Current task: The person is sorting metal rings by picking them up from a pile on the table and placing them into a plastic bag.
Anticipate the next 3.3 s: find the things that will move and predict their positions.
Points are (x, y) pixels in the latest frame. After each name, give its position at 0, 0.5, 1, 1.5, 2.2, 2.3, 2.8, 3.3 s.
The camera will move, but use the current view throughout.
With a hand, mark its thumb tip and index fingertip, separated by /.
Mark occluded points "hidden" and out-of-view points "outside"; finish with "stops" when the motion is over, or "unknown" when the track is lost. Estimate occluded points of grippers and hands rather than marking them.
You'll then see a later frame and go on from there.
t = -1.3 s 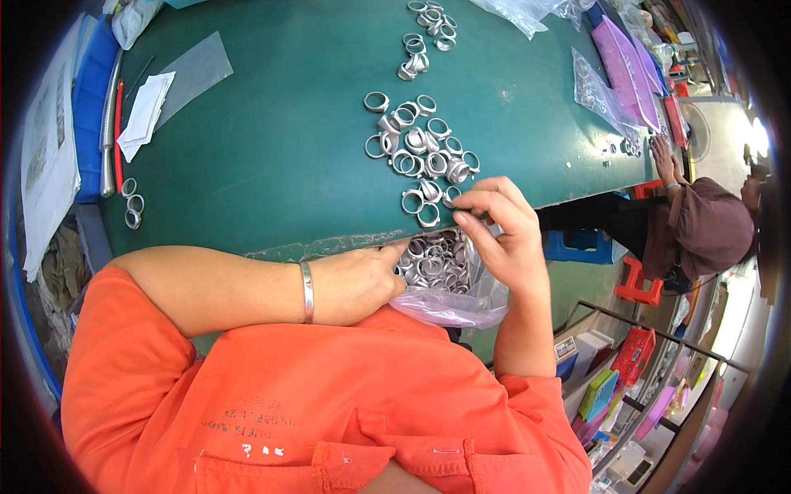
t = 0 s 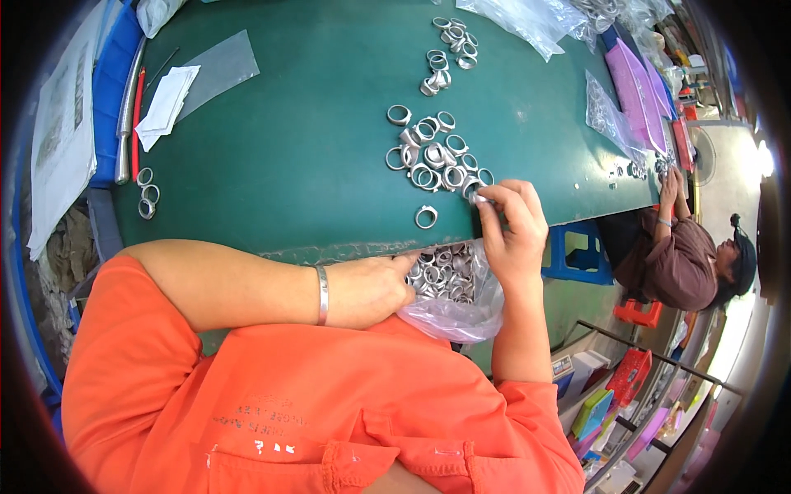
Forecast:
silver metal ring: (484, 178) (484, 178) (469, 234) (497, 197) (178, 214) (165, 211) stops
silver metal ring: (454, 178) (454, 178) (454, 178) (454, 178) (454, 178) (454, 178) (454, 178) (476, 188)
left hand: (388, 307)/(390, 298) (389, 307)/(387, 298) (389, 306)/(385, 299) (391, 309)/(392, 301) (423, 295)/(433, 286) (438, 286)/(450, 279) (399, 300)/(396, 295) (388, 307)/(390, 297)
right hand: (484, 202)/(486, 186) (475, 210)/(477, 187) (459, 233)/(471, 223) (484, 212)/(496, 198) (202, 214)/(186, 210) (190, 211)/(176, 207) (489, 183)/(480, 164) (481, 198)/(487, 184)

